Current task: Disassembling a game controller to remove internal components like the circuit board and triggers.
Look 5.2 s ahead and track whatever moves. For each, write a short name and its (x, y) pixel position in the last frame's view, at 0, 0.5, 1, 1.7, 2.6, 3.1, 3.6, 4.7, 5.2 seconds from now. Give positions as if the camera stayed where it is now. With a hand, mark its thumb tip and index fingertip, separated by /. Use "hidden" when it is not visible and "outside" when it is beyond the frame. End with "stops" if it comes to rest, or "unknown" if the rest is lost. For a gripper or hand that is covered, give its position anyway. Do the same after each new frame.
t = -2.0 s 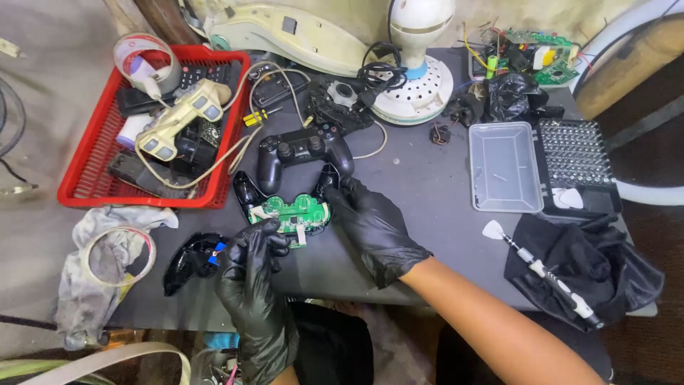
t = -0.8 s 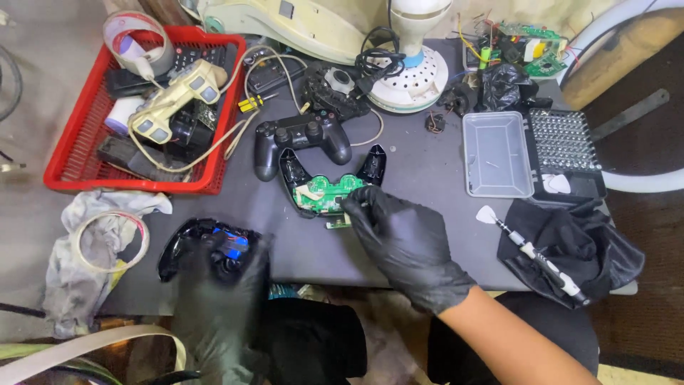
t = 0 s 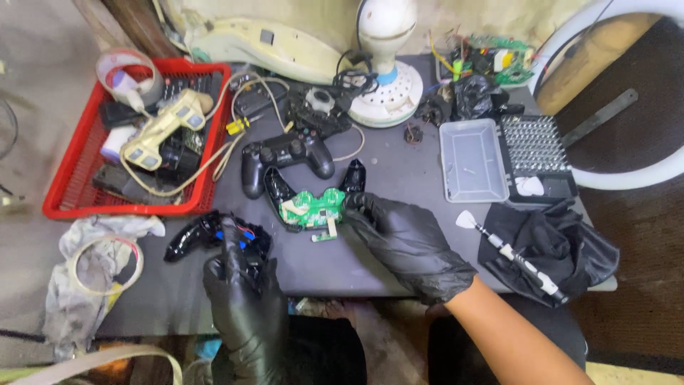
black controller half with blue battery: (228, 237) (283, 217) (385, 218) (413, 223) (393, 210) (385, 207) (394, 221) (418, 218) (399, 215)
left hand: (272, 265)/(220, 225) (330, 271)/(290, 244) (335, 252)/(306, 225) (380, 222)/(390, 207) (367, 226)/(366, 196) (365, 224)/(357, 195) (376, 228)/(371, 204) (384, 237)/(380, 209) (293, 238)/(302, 208)
right hand: (349, 217)/(351, 214) (340, 235)/(324, 213) (412, 199)/(393, 190) (433, 170)/(405, 163) (415, 196)/(413, 179) (395, 203)/(390, 173) (391, 191)/(397, 164) (417, 220)/(411, 201) (410, 219)/(403, 207)

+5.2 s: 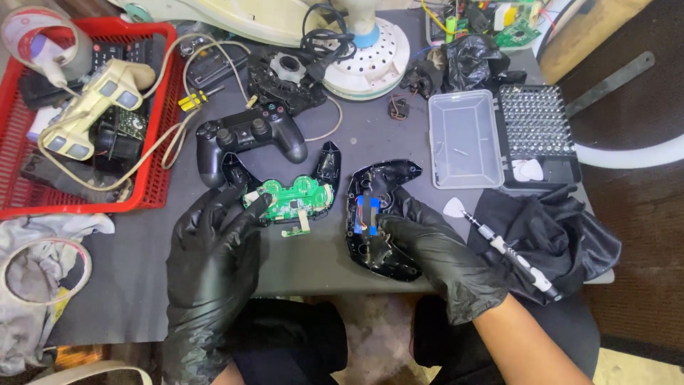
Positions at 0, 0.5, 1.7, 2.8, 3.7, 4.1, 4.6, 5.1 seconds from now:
black controller half with green circuit board: (289, 199) (288, 200) (320, 201) (325, 203) (319, 205) (320, 204) (320, 201) (321, 207)
black controller half with blue battery: (375, 217) (374, 211) (381, 206) (377, 201) (373, 201) (380, 202) (375, 212) (377, 214)
left hand: (257, 240)/(265, 207) (257, 234)/(260, 207) (322, 239)/(323, 213) (288, 234)/(283, 208) (294, 230)/(288, 194) (318, 165)/(305, 149) (341, 190)/(343, 161) (338, 209)/(355, 181)
right hand: (391, 215)/(384, 198) (371, 210)/(376, 181) (388, 212)/(389, 169) (383, 210)/(385, 169) (382, 204)/(380, 170) (374, 187)/(374, 159) (397, 181)/(396, 164) (399, 192)/(399, 176)

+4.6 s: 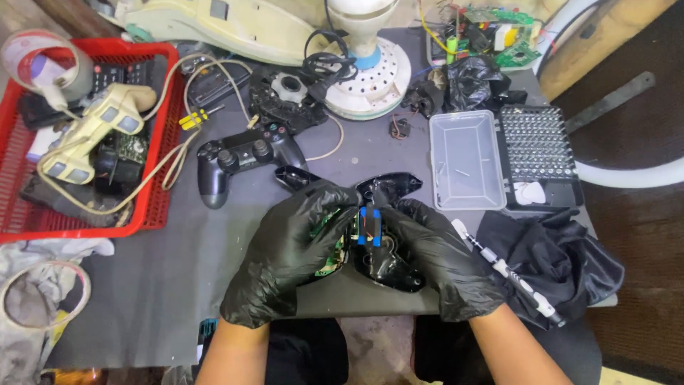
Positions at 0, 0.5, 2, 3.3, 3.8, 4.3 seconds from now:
black controller half with blue battery: (378, 228) (381, 230) (384, 217) stops
left hand: (348, 217)/(350, 188) (343, 233)/(361, 205) (334, 231)/(349, 201) (326, 222)/(376, 172) (359, 222)/(362, 139) (362, 212)/(352, 156)
right hand: (401, 198)/(400, 180) (403, 208)/(403, 192) (369, 217)/(378, 197) (367, 220)/(382, 183) (377, 217)/(381, 182) (371, 213)/(377, 191)

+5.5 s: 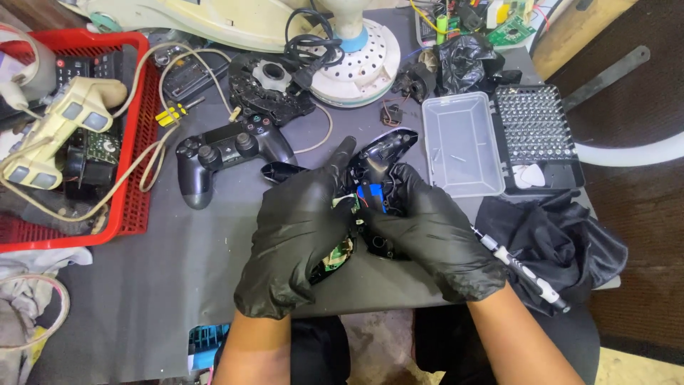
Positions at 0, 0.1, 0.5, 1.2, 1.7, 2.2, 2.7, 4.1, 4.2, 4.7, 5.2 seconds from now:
black controller half with green circuit board: (327, 225) (327, 226) (325, 222) (326, 224) (334, 197) (349, 186) (341, 199) (338, 202) (338, 202) (337, 206) (337, 208)
black controller half with blue battery: (377, 197) (376, 198) (376, 197) (378, 200) (393, 186) (407, 177) (401, 188) (394, 189) stops
left hand: (349, 206)/(351, 137) (342, 209)/(350, 140) (315, 189)/(304, 168) (312, 198)/(317, 183) (323, 184)/(305, 167) (340, 168)/(325, 176) (339, 172)/(328, 177) (311, 199)/(307, 181) (314, 196)/(307, 174) (314, 191)/(311, 173) (328, 182)/(319, 165)
right hand: (365, 207)/(369, 182) (360, 203)/(369, 182) (337, 210)/(375, 184) (363, 210)/(364, 182) (364, 189)/(382, 163) (381, 179)/(401, 152) (365, 197)/(387, 172) (363, 194)/(387, 174) (363, 195)/(386, 172) (363, 188)/(384, 175) (358, 190)/(386, 179)

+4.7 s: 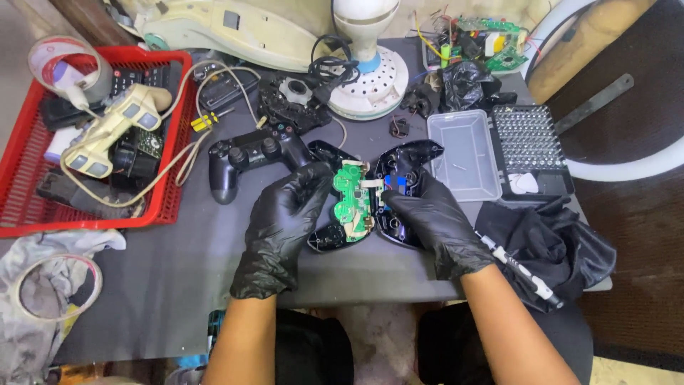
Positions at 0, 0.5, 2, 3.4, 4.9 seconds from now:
left hand: (329, 186)/(326, 172) (342, 178)/(335, 163) (349, 208)/(365, 181) (376, 187)/(347, 194) (374, 189)/(343, 190)

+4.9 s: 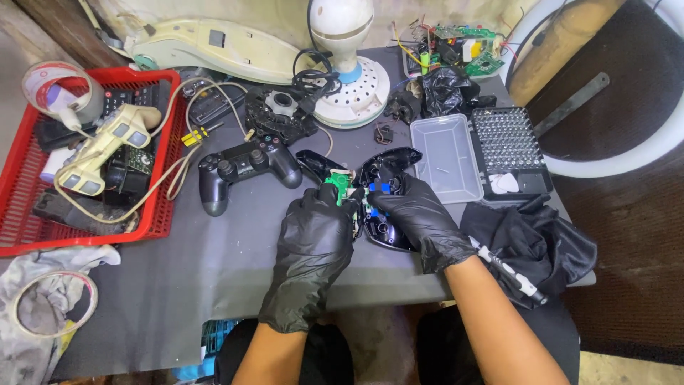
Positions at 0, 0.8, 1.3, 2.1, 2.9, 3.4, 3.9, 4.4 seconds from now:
left hand: (361, 197)/(331, 199) (366, 205)/(337, 201) (366, 196)/(335, 202) (338, 215)/(342, 178) (353, 206)/(347, 185) (357, 224)/(364, 193) (359, 228)/(359, 192) (374, 227)/(363, 191)

